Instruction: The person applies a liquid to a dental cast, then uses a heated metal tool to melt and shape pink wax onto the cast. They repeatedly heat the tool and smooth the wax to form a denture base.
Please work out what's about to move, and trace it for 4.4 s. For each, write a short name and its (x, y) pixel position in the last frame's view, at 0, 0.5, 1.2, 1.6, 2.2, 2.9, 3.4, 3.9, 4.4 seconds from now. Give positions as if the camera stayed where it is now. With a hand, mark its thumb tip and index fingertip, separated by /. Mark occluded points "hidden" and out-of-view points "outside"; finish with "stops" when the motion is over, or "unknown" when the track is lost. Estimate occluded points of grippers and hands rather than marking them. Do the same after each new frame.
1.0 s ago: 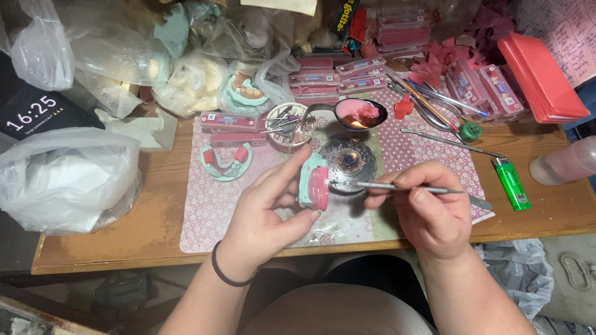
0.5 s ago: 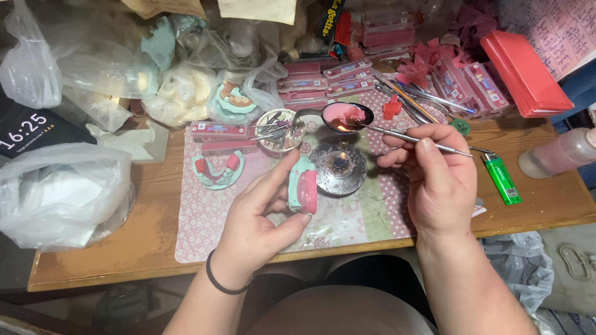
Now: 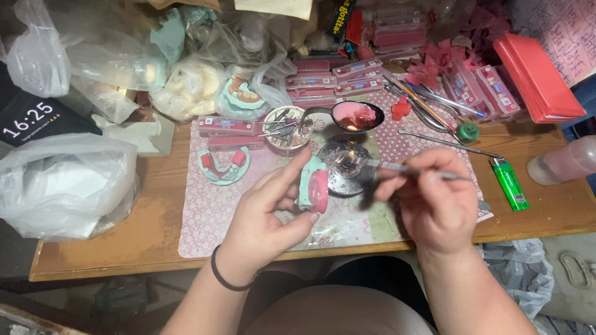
metal wax spatula: (410, 169) (392, 186) (392, 190) (392, 200) (426, 151) (418, 164) (386, 194) (388, 205) (385, 196)
right hand: (424, 177)/(411, 166) (402, 193)/(391, 181) (408, 203)/(395, 190) (406, 212)/(395, 201) (433, 156)/(427, 145) (427, 173)/(417, 160) (399, 209)/(388, 196) (406, 217)/(393, 207) (403, 213)/(390, 199)

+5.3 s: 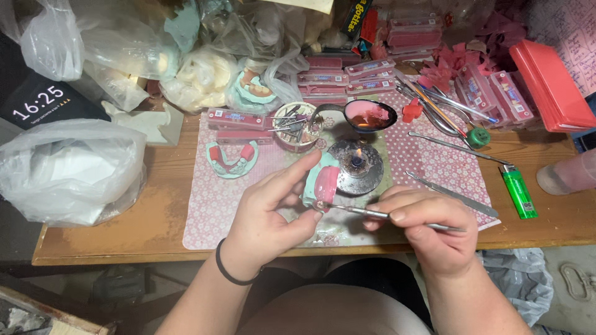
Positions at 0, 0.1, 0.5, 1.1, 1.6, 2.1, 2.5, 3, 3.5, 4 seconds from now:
green dental cast with full pink wax rim: (322, 181) (321, 182) (320, 184) (319, 184) (321, 185) (322, 183) (312, 179) (304, 176) (274, 189) (271, 181)
metal wax spatula: (391, 217) (397, 203) (398, 208) (404, 199) (394, 201) (390, 207) (434, 157) (446, 156) (437, 175) (427, 177)
left hand: (313, 215)/(316, 157) (314, 213)/(314, 157) (314, 213)/(313, 156) (313, 215)/(313, 157) (314, 214)/(315, 158) (315, 214)/(317, 157) (316, 210)/(306, 152) (312, 208)/(288, 140) (277, 213)/(264, 164) (280, 206)/(253, 154)
right hand: (411, 230)/(396, 223) (415, 221)/(401, 209) (418, 225)/(404, 214) (419, 217)/(405, 203) (414, 219)/(401, 205) (407, 224)/(393, 212) (443, 170)/(435, 155) (451, 165)/(441, 156) (441, 176)/(434, 169) (430, 176)/(426, 172)

